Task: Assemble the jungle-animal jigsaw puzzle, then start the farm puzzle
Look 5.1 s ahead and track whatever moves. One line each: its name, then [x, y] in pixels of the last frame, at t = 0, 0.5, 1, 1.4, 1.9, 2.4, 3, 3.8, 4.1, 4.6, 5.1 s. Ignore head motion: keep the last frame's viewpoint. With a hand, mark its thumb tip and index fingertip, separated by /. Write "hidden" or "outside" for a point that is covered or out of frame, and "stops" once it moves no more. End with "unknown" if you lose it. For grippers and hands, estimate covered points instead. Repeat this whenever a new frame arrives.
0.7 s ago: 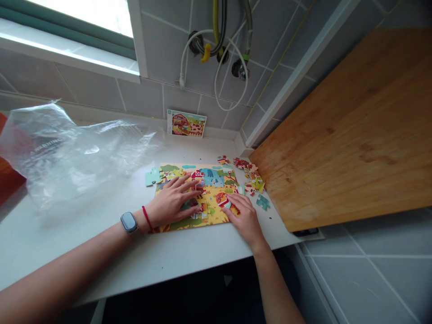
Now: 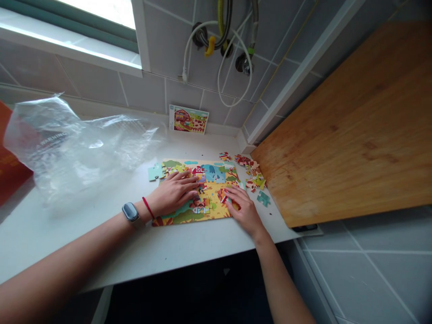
joined yellow-green farm puzzle pieces: [173, 167] [173, 167] [173, 167] [170, 171] [166, 176] [172, 175] [172, 173] [165, 168] [160, 165] [157, 164] [142, 166]
left hand: [197, 193]/[203, 186] [196, 194]/[200, 188] [190, 183]/[192, 179] [180, 177]/[185, 174] [173, 174]/[175, 166] [180, 187]/[175, 177] [171, 172]/[165, 171] [167, 166]/[166, 153] [177, 176]/[178, 169] [165, 167]/[169, 161] [176, 174]/[178, 170]
right hand: [227, 201]/[222, 193] [225, 210]/[218, 207] [227, 206]/[223, 204] stops

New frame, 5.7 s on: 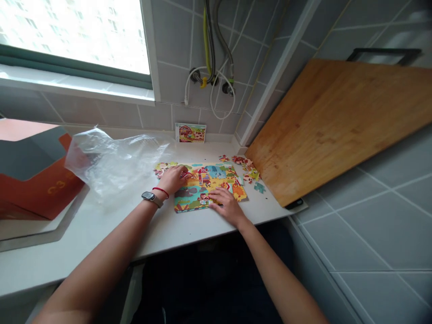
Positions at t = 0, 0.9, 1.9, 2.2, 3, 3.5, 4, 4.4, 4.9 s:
pale mint puzzle piece with red edge: [240, 181] [240, 181] [240, 181] [240, 181] [240, 181] [240, 181] [240, 181] [234, 175] [205, 167]
joined puzzle pieces showing barn and farmer: [193, 177] [187, 183] [187, 184] [188, 187] [190, 183] [192, 181] [192, 183] stops
left hand: [189, 176]/[188, 175] [183, 181]/[191, 181] [182, 182]/[190, 183] [195, 182]/[201, 179] [193, 183]/[195, 184] [192, 191]/[193, 190] [192, 192]/[194, 176] [195, 191]/[194, 175] [199, 188]/[197, 169]
right hand: [209, 205]/[206, 196] [189, 197]/[187, 193] [190, 198]/[185, 191] [187, 208]/[185, 199] [212, 202]/[206, 194] [219, 187]/[217, 178] [238, 182]/[239, 179] [235, 175]/[236, 175] [204, 166]/[205, 165]

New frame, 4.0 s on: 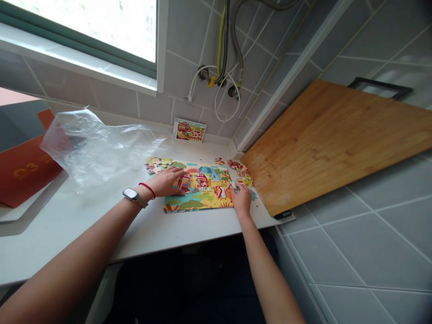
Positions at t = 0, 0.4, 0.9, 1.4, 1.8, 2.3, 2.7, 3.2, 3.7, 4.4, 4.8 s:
pale mint puzzle piece with red edge: [234, 186] [229, 179] [202, 166] [199, 170] [198, 167] [195, 168] [192, 168] [181, 165] stops
joined puzzle pieces showing barn window and fence: [203, 182] [203, 182] [203, 182] [205, 179] [206, 177] [209, 175] [207, 168] stops
left hand: [184, 192]/[188, 176] [187, 192]/[188, 175] [192, 189]/[192, 169] [198, 173]/[201, 169] [194, 172]/[198, 172] [193, 173]/[197, 175] [193, 172]/[198, 170] [183, 170]/[186, 167] [180, 172]/[182, 166] stops
right hand: [232, 186]/[233, 184] [230, 179]/[231, 179] [200, 166]/[200, 165] [203, 182]/[204, 172] [203, 181]/[203, 174] [204, 181]/[204, 176] [204, 181]/[203, 176] [204, 181]/[203, 174] [189, 199]/[184, 192] stops

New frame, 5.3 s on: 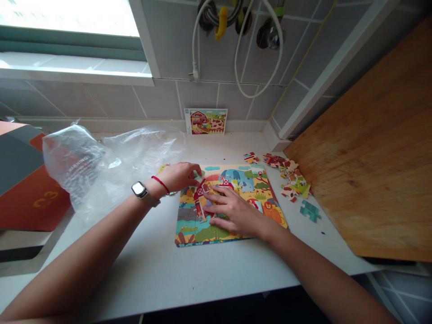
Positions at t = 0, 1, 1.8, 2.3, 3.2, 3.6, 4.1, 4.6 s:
joined puzzle pieces showing barn window and fence: [226, 184] [226, 184] [226, 184] [226, 184] [226, 192] stops
left hand: [196, 182]/[200, 176] [200, 183]/[204, 177] [200, 181]/[203, 176] [199, 183]/[204, 176] [202, 222]/[210, 178] [188, 218]/[209, 184] [189, 218]/[208, 185] [192, 201]/[208, 180]
right hand: [210, 221]/[203, 210] [210, 221]/[203, 210] [210, 220]/[202, 206] [206, 215]/[200, 197] [228, 211]/[223, 185] [227, 207]/[223, 186] [247, 165]/[246, 161] [251, 156]/[254, 149]

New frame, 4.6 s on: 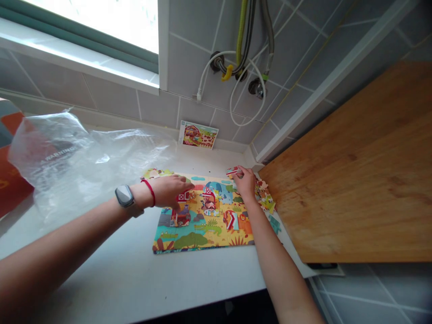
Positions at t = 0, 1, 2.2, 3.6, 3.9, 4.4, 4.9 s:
red and blue striped puzzle piece: [234, 172] [199, 188] [193, 194] [196, 197] stops
left hand: [175, 208]/[193, 189] [179, 188]/[190, 185] [183, 192]/[190, 185] [189, 199]/[190, 187] stops
right hand: [233, 173]/[236, 167] [205, 184]/[201, 179] [199, 198]/[199, 196] [212, 203]/[211, 188] [213, 210]/[210, 186] [212, 208]/[207, 193] [212, 208]/[206, 195]

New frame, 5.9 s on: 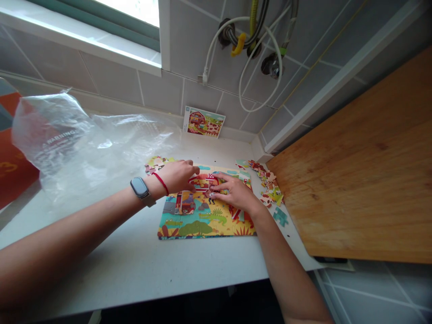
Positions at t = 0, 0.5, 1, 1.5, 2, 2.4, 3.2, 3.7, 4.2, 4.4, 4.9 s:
right hand: [212, 196]/[208, 189] [212, 198]/[207, 186] [213, 197]/[209, 186] [216, 201]/[209, 183] [216, 202]/[210, 182] [223, 204]/[215, 180] [224, 203]/[216, 180] [223, 203]/[215, 181] [223, 203]/[215, 181] [223, 203]/[215, 183] [225, 204]/[217, 189]

